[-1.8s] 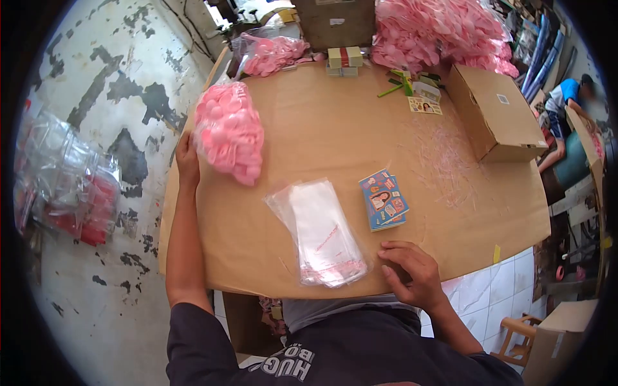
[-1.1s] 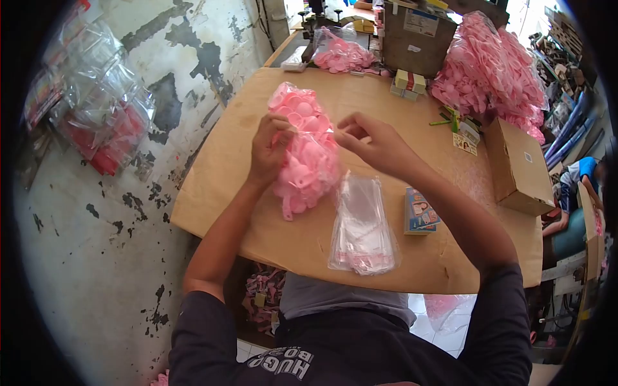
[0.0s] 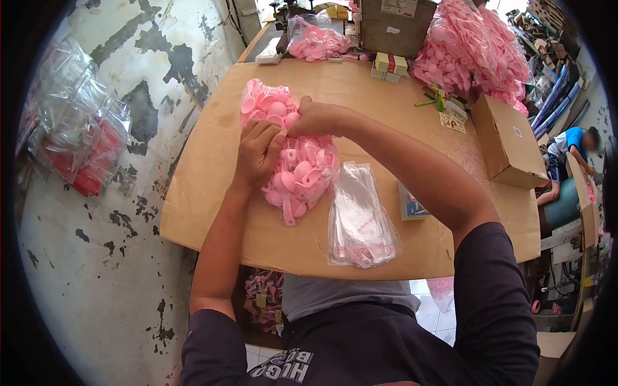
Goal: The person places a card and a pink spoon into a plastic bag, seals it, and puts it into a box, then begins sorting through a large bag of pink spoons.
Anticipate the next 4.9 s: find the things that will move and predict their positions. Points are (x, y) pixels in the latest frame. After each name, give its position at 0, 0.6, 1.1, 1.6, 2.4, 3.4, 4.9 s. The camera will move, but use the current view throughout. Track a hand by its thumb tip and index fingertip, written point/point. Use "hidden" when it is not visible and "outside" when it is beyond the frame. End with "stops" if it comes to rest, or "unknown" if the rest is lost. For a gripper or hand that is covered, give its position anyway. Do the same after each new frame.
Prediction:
large clear bag of pink spoons: (290, 152) (288, 152) (285, 153) (287, 152) (277, 158) (275, 162) (284, 168)
left hand: (283, 133)/(282, 131) (282, 128)/(279, 109) (282, 131)/(280, 124) (285, 132)/(280, 127) (242, 122)/(247, 123) (227, 124)/(235, 126) (259, 132)/(260, 147)
right hand: (289, 134)/(308, 109) (292, 121)/(302, 113) (289, 115)/(298, 113) (287, 114)/(304, 115) (265, 151)/(265, 146) (257, 157)/(258, 149) (268, 132)/(279, 144)

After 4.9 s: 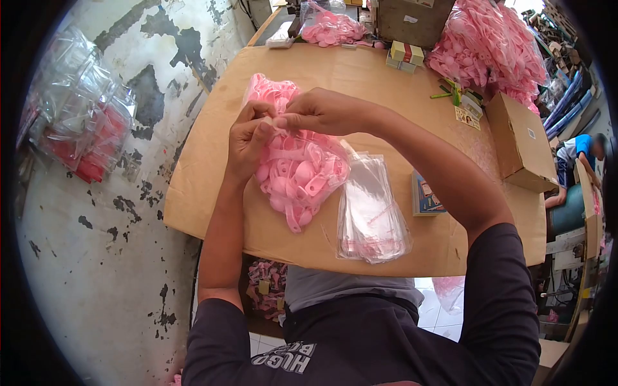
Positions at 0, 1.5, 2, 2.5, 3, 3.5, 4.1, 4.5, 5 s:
large clear bag of pink spoons: (295, 156) (299, 150) (286, 144) (284, 141) (286, 144) (285, 147) (291, 147) (295, 149) (276, 152)
left hand: (269, 118)/(269, 133) (205, 108)/(209, 128) (217, 104)/(229, 96) (247, 119)/(247, 108) (240, 113)/(247, 105) (244, 118)/(245, 111) (241, 110)/(246, 104) (241, 74)/(257, 73) (252, 82)/(263, 83)
right hand: (278, 118)/(290, 131) (363, 118)/(381, 122) (473, 81)/(453, 83) (483, 145)/(473, 134) (486, 151)/(479, 141) (443, 152)/(438, 148) (465, 127)/(464, 120) (331, 105)/(322, 90) (283, 153)/(279, 110)

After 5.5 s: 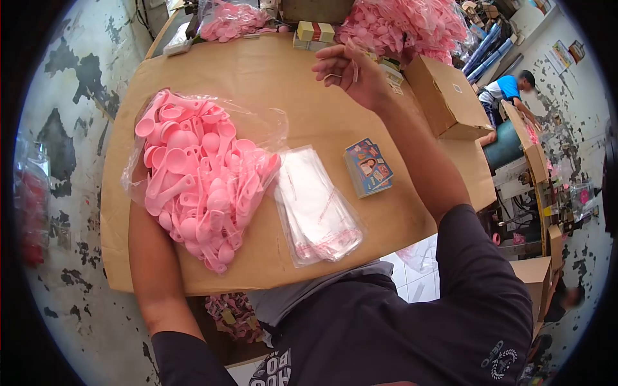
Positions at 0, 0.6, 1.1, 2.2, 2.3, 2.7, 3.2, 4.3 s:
stack of blue picture cards: (369, 167) (365, 170) (351, 183) (344, 182) stops
thin rubber band: (333, 77) (312, 75) (307, 72) hidden hidden hidden hidden hidden
pink plastic spoon: hidden hidden hidden hidden hidden (222, 131) (251, 61) (265, 66)
pink plastic spoon: hidden hidden hidden hidden hidden (234, 114) (264, 51) (261, 45)
left hand: (151, 111)/(162, 109) (152, 114)/(163, 111) (153, 110)/(164, 108) (158, 94)/(169, 92) (159, 94)/(170, 92) (162, 93)/(171, 92) (160, 92)/(170, 90) (174, 93)/(178, 91)
right hand: (351, 39)/(318, 52) (334, 50)/(300, 61) (325, 48)/(293, 59) (235, 148)/(206, 139) (238, 147)/(212, 138) (242, 129)/(228, 120) (261, 55)/(266, 46) (210, 121)/(205, 126)

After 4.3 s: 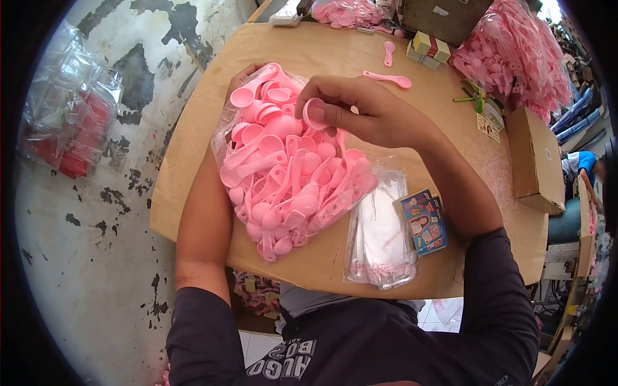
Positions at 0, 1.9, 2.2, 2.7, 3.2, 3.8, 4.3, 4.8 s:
pair of pink plastic spoons: (317, 114) (389, 69) stops
small bunch of pink spoons: hidden (324, 176) (310, 163) (311, 170) (378, 50) (380, 73) stops
pair of pink plastic spoons: hidden hidden hidden hidden hidden hidden (305, 160) (323, 183)
right hand: (316, 116)/(308, 119) (336, 192)/(317, 176) (324, 162)/(315, 147) (322, 164)/(320, 153) (402, 34)/(403, 12) (337, 149)/(321, 143) (323, 162)/(317, 152) (341, 183)/(332, 173)

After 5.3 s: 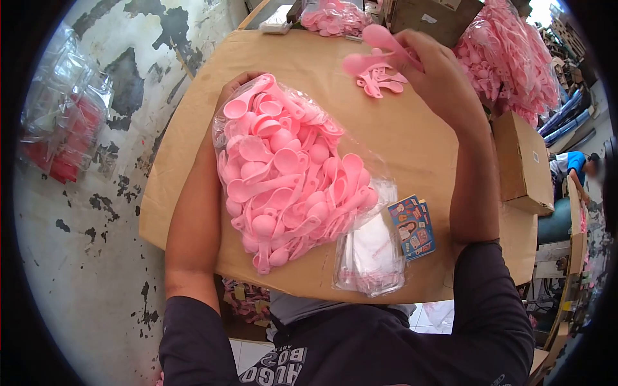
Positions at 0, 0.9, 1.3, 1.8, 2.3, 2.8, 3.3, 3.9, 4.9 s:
pair of pink plastic spoons: (379, 52) (375, 72) (375, 72) hidden hidden hidden hidden hidden hidden
pink plastic spoon: hidden (308, 172) (320, 161) (366, 85) (381, 88) (381, 88) (381, 88) (381, 88) hidden
pair of pink plastic spoons: hidden hidden hidden hidden hidden (332, 140) (368, 114) (412, 84) (412, 84)
small bunch of pink spoons: hidden hidden hidden hidden hidden hidden hidden (341, 178) (348, 159)
right hand: (394, 60)/(395, 51) (307, 171)/(290, 161) (322, 156)/(319, 148) (379, 62)/(375, 58) (328, 168)/(308, 153) (346, 145)/(343, 132) (359, 118)/(340, 105) (355, 172)/(334, 167) (338, 149)/(341, 146)

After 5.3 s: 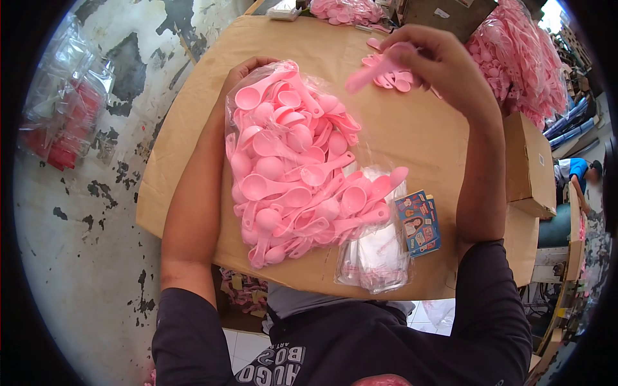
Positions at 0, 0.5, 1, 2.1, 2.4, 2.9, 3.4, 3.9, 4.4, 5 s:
small bunch of pink spoons: (380, 66) (419, 92) (419, 92) (419, 92) (419, 92) (419, 92) (419, 92) (419, 92) (419, 92) hidden
pair of pink plastic spoons: hidden hidden hidden hidden (318, 135) (387, 97) (397, 91) (397, 91) (397, 91) hidden
pink plastic spoon: hidden hidden hidden hidden hidden hidden hidden hidden (324, 152) (391, 73)
right hand: (393, 58)/(389, 57) (352, 152)/(331, 135) (351, 166)/(341, 153) (343, 165)/(319, 148) (354, 168)/(334, 145) (409, 109)/(407, 83) (331, 156)/(312, 127) (328, 168)/(317, 154) (328, 159)/(323, 145) (383, 77)/(380, 50)

